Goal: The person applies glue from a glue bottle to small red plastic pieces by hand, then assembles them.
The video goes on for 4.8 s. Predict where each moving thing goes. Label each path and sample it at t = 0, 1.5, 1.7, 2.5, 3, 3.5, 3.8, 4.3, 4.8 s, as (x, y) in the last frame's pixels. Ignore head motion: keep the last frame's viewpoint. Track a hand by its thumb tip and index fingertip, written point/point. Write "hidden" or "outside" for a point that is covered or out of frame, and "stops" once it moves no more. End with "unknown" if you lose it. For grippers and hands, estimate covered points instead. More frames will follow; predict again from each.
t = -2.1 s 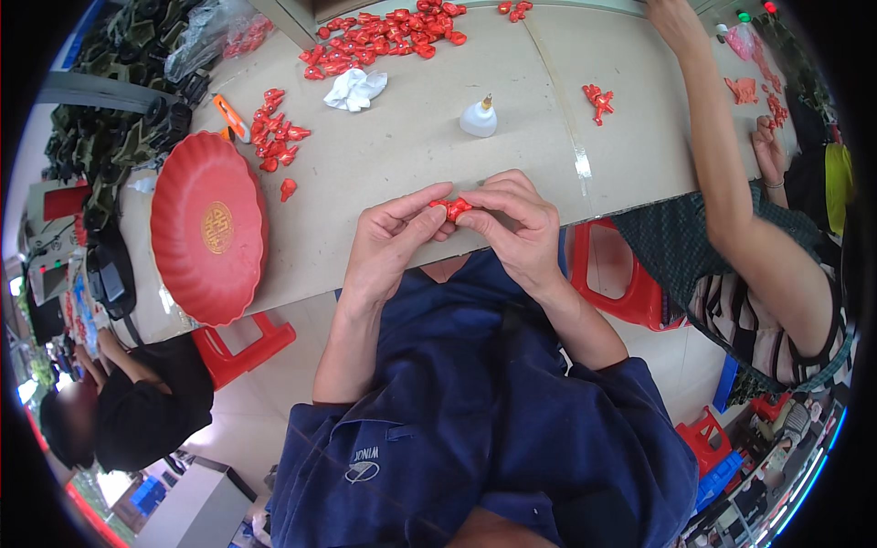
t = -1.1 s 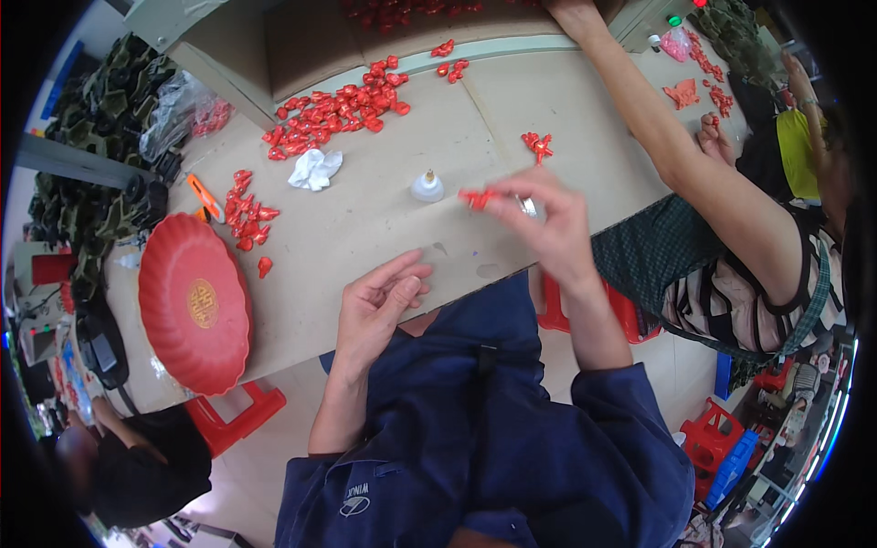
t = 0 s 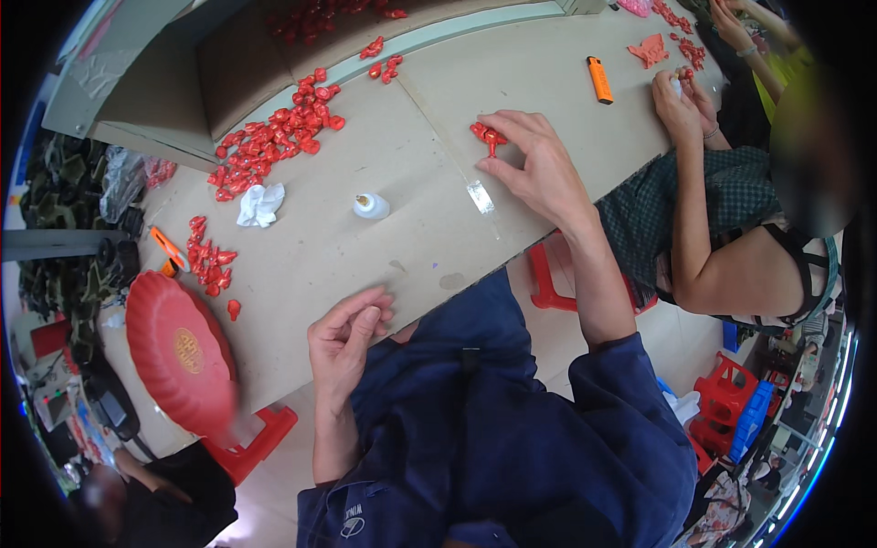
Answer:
red plastic figure with limbs: (489, 136) (424, 276) (419, 281) (381, 288) (382, 289) (374, 293) (370, 290) (357, 248) (346, 253)
glue bottle with yellow nozzle: (370, 207) (370, 207) (370, 207) (370, 207) (370, 207) (370, 207) (370, 207) (372, 203) (404, 215)
crumpled white tissue: (260, 204) (260, 204) (260, 204) (260, 204) (260, 204) (260, 204) (260, 204) (260, 204) (276, 226)
left hand: (373, 310)/(380, 289) (409, 282)/(413, 262) (413, 289)/(405, 261) (367, 290)/(376, 271) (378, 297)/(374, 277) (382, 304)/(378, 270) (376, 301)/(376, 268) (368, 253)/(354, 228) (268, 238)/(264, 227)
right hand: (496, 148)/(493, 114) (431, 255)/(424, 260) (425, 263)/(421, 268) (404, 290)/(390, 270) (401, 278)/(386, 265) (393, 278)/(384, 267) (388, 279)/(380, 270) (380, 221)/(381, 177) (395, 233)/(394, 201)

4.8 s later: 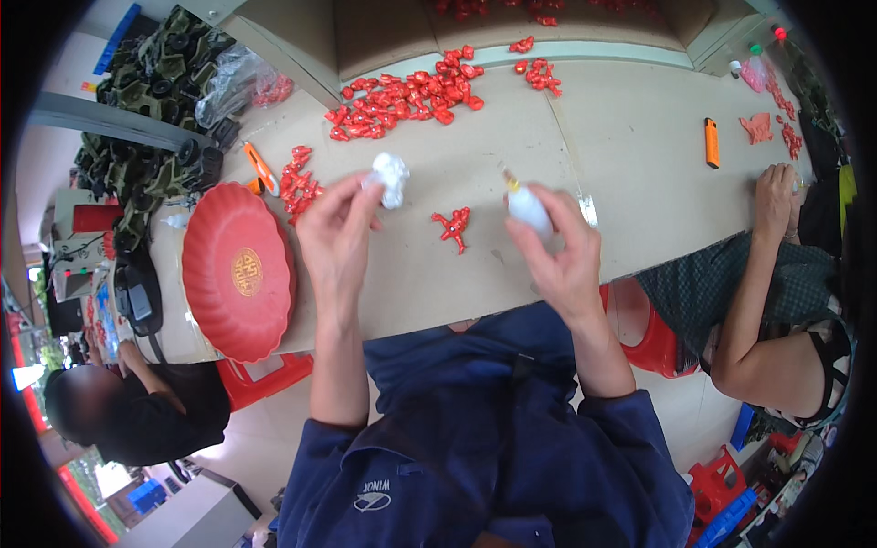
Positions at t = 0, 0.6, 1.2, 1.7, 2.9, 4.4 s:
glue bottle with yellow nozzle: (528, 210) (463, 307) (493, 332) (486, 347) (508, 322) (346, 370)
crumpled white tissue: (389, 179) (421, 274) (396, 283) (435, 324) (391, 246) (391, 246)
orange and white utility knife: (262, 169) (262, 169) (262, 169) (262, 169) (262, 169) (223, 225)
left hand: (377, 188)/(374, 177) (398, 286)/(406, 271) (371, 286)/(372, 269) (418, 327)/(423, 316) (373, 260)/(365, 240) (338, 348)/(337, 301)
right hand: (509, 224)/(517, 193) (459, 319)/(459, 285) (489, 346)/(481, 324) (490, 353)/(474, 347) (518, 328)/(493, 322) (233, 222)/(248, 201)

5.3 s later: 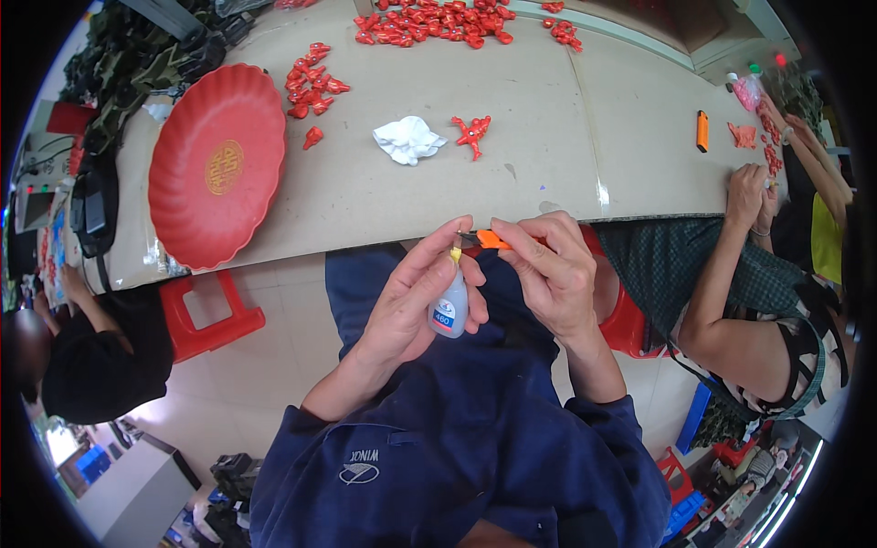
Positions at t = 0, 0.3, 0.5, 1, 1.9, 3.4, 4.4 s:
orange and white utility knife: (496, 240) (495, 216) (538, 205) (498, 229) (506, 225) (500, 212) (486, 223)
left hand: (444, 263)/(463, 217) (441, 266)/(461, 218) (444, 263)/(465, 218) (449, 255)/(470, 215) (446, 254)/(471, 213) (444, 242)/(473, 208) (433, 229)/(463, 196)
right hand: (503, 253)/(497, 223) (521, 226)/(510, 199) (542, 223)/(540, 192) (512, 237)/(502, 211) (519, 233)/(511, 207) (509, 233)/(499, 207) (501, 234)/(494, 208)

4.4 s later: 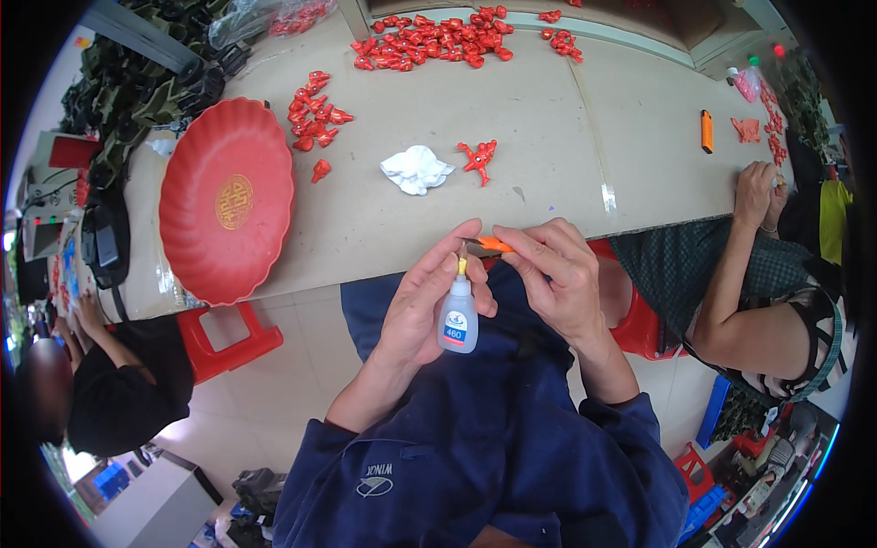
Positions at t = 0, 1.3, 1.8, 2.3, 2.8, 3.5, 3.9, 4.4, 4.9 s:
red plastic figure with limbs: (478, 159) (478, 159) (478, 159) (496, 189) (470, 215) (463, 220) (459, 214) stops
glue bottle with yellow nozzle: (458, 315) (451, 256) (558, 215) (559, 186) (512, 193) (506, 192) (548, 209) (552, 235) (544, 230)
orange and white utility knife: (496, 245) (314, 56) stops
left hand: (445, 257)/(473, 221) (424, 244)/(430, 222) (463, 170)/(459, 140) (496, 205)/(489, 165) (470, 230)/(463, 182) (464, 230)/(469, 207) (464, 227)/(463, 195) stops
right hand: (512, 256)/(503, 232) (460, 298)/(467, 226) (544, 224)/(551, 194) (539, 191)/(552, 163) (490, 200)/(493, 176) (482, 203)/(487, 174) (527, 220)/(534, 188) (532, 245)/(538, 213) (525, 240)/(531, 210)

